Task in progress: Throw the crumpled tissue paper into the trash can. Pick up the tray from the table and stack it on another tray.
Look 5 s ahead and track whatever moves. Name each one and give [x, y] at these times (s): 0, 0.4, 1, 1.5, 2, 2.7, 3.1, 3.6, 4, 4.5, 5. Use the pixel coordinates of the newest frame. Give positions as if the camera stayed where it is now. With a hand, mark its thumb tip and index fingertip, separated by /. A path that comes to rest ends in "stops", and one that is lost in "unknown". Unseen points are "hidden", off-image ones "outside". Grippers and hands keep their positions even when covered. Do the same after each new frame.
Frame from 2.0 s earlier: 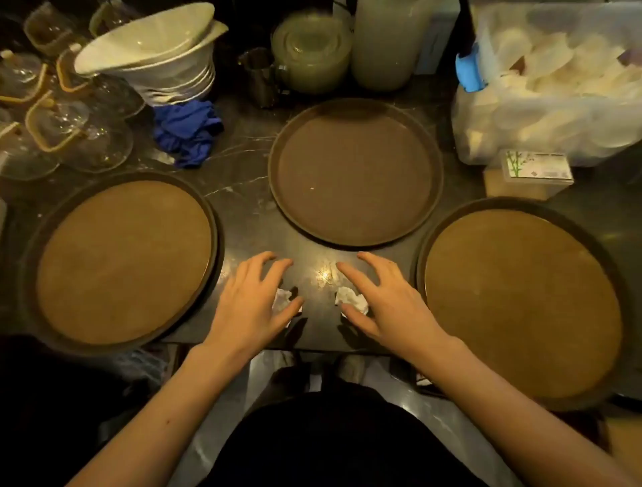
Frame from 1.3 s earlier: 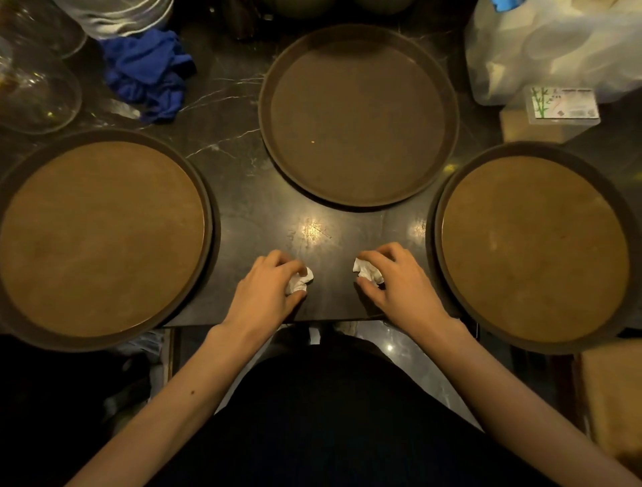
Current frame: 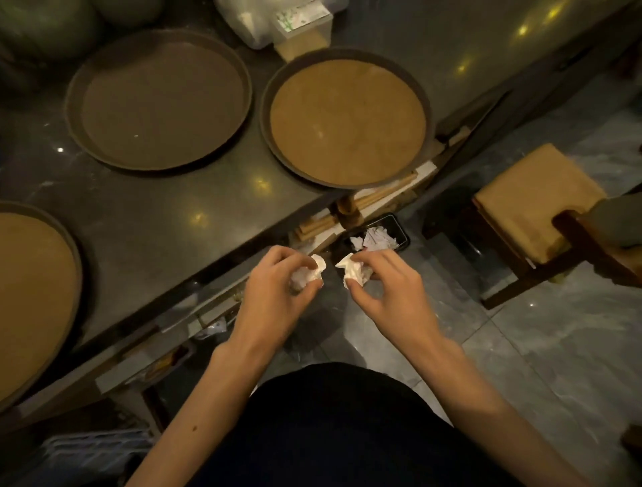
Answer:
crumpled white tissue: [308, 271] [499, 343] [495, 298] [453, 259] [456, 243] [381, 250] [375, 248] [386, 248] [386, 248] hidden hidden
crumpled white tissue: [354, 270] [547, 352] [541, 309] [501, 261] [489, 239] [399, 238] [394, 237] [407, 238] [407, 238] hidden hidden
left hand: [321, 283]/[318, 266] [507, 352]/[501, 332] [503, 310]/[500, 292] [464, 265]/[454, 251] [464, 243]/[452, 237] [384, 247]/[376, 246] [380, 245]/[368, 243] [396, 252]/[384, 247] [442, 255]/[427, 246] [453, 276]/[426, 258] [421, 251]/[392, 229]
right hand: [349, 281]/[351, 259] [537, 361]/[539, 336] [532, 318]/[531, 298] [493, 270]/[491, 254] [484, 245]/[477, 234] [398, 242]/[394, 234] [391, 242]/[388, 236] [413, 241]/[407, 235] [453, 241]/[442, 229] [476, 252]/[461, 224] [452, 222]/[441, 190]

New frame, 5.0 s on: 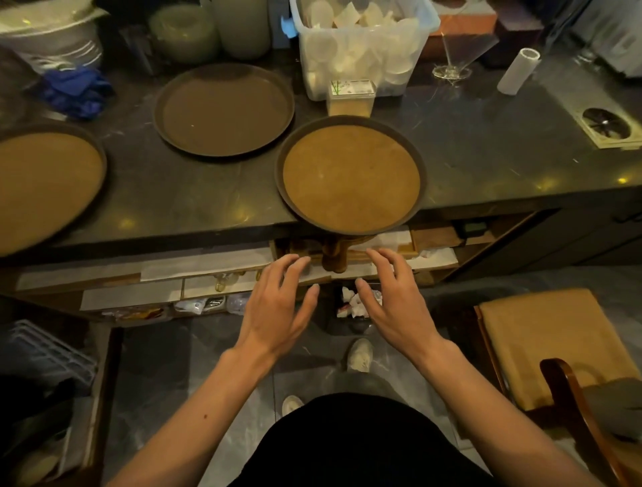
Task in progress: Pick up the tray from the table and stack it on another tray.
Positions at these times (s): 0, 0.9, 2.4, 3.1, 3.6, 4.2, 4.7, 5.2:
round tray with tan liner: [351, 177] [354, 171] [331, 214] [181, 272] [84, 273] [36, 211] [19, 194] [20, 191]
left hand: [314, 286]/[305, 259] [317, 176]/[293, 158] [296, 217]/[235, 204] [120, 292]/[38, 291] [16, 302]/outside outside outside outside
right hand: [360, 279]/[368, 249] [398, 171]/[419, 155] [382, 193]/[407, 175] [235, 235]/[270, 199] [133, 224]/[164, 183] [80, 153]/[108, 137] [75, 151]/[102, 143] [80, 153]/[107, 143]

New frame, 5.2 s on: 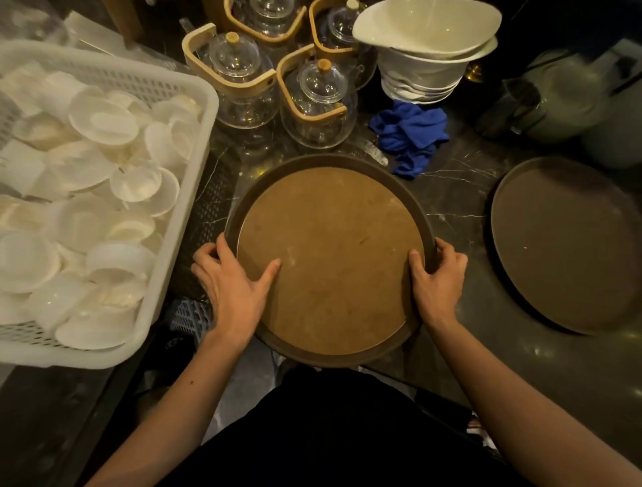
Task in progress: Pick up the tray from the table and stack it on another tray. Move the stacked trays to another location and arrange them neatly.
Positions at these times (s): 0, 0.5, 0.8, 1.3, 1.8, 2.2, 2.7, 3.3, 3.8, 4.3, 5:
round tray with tan liner: [330, 260] [330, 260] [330, 261] [332, 272] [455, 322] [619, 395] [638, 372] [581, 299] [588, 258] [579, 248] [572, 248]
left hand: [279, 261]/[221, 239] [280, 262]/[221, 233] [279, 256]/[219, 220] [281, 263]/[232, 232] [402, 300]/[355, 256] [574, 364]/[524, 298] [598, 332]/[545, 268] [549, 259]/[507, 210] [557, 226]/[516, 187] [548, 221]/[508, 184] [532, 219]/[495, 190]
right hand: [414, 248]/[436, 238] [415, 250]/[437, 237] [413, 257]/[443, 244] [413, 274]/[444, 257] [546, 336]/[577, 320] outside outside outside outside outside outside

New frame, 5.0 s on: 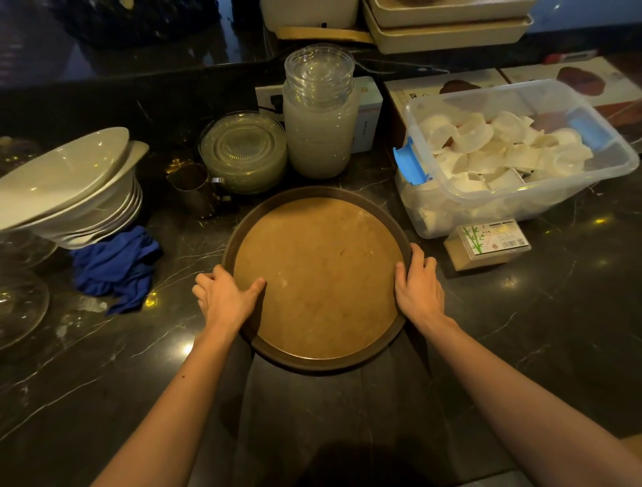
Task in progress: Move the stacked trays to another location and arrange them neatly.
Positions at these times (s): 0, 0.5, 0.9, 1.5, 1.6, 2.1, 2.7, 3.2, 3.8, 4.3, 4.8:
round tray with tan liner: [318, 277] [319, 278] [319, 275] [317, 276] [318, 275] [317, 291] [302, 335] [300, 397] outside hidden hidden
left hand: [263, 277]/[222, 268] [231, 279]/[225, 274] [230, 277]/[224, 282] [227, 263]/[225, 278] [228, 265]/[225, 279] [227, 281]/[222, 293] [183, 315]/[181, 327] [120, 405]/[121, 409] outside unknown
right hand: [399, 261]/[414, 244] [397, 266]/[415, 249] [393, 263]/[413, 250] [389, 253]/[410, 235] [389, 254]/[410, 236] [390, 272]/[411, 252] [409, 306]/[427, 277] [436, 338]/[449, 291] outside/[218, 485] unknown

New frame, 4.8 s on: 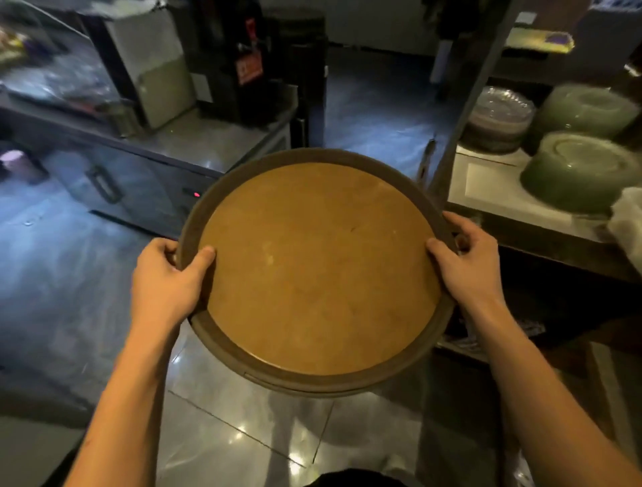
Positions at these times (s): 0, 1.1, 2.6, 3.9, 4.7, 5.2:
round tray with tan liner: [320, 268] [321, 122] [327, 20] [300, 13] [295, 16] [292, 19]
left hand: [217, 241]/[196, 254] [257, 109]/[245, 117] [293, 9]/[286, 12] [279, 10]/[275, 15] [279, 11]/[272, 17] [276, 16]/[268, 16]
right hand: [427, 235]/[440, 208] [376, 92]/[380, 79] [361, 6]/outside [309, 1]/outside [304, 1]/outside [304, 7]/[299, 4]

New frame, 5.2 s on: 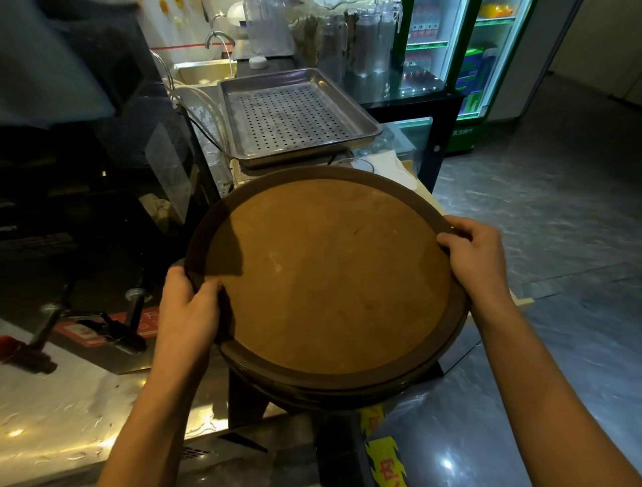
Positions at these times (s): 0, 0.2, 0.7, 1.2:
round tray with tan liner: [327, 276] [328, 276] [329, 276] [290, 272]
left hand: [217, 275]/[206, 257] [218, 280]/[202, 247] [235, 277]/[217, 247] [212, 298]/[203, 240]
right hand: [442, 234]/[440, 214] [443, 234]/[434, 215] [453, 246]/[437, 227] [428, 344]/[443, 313]

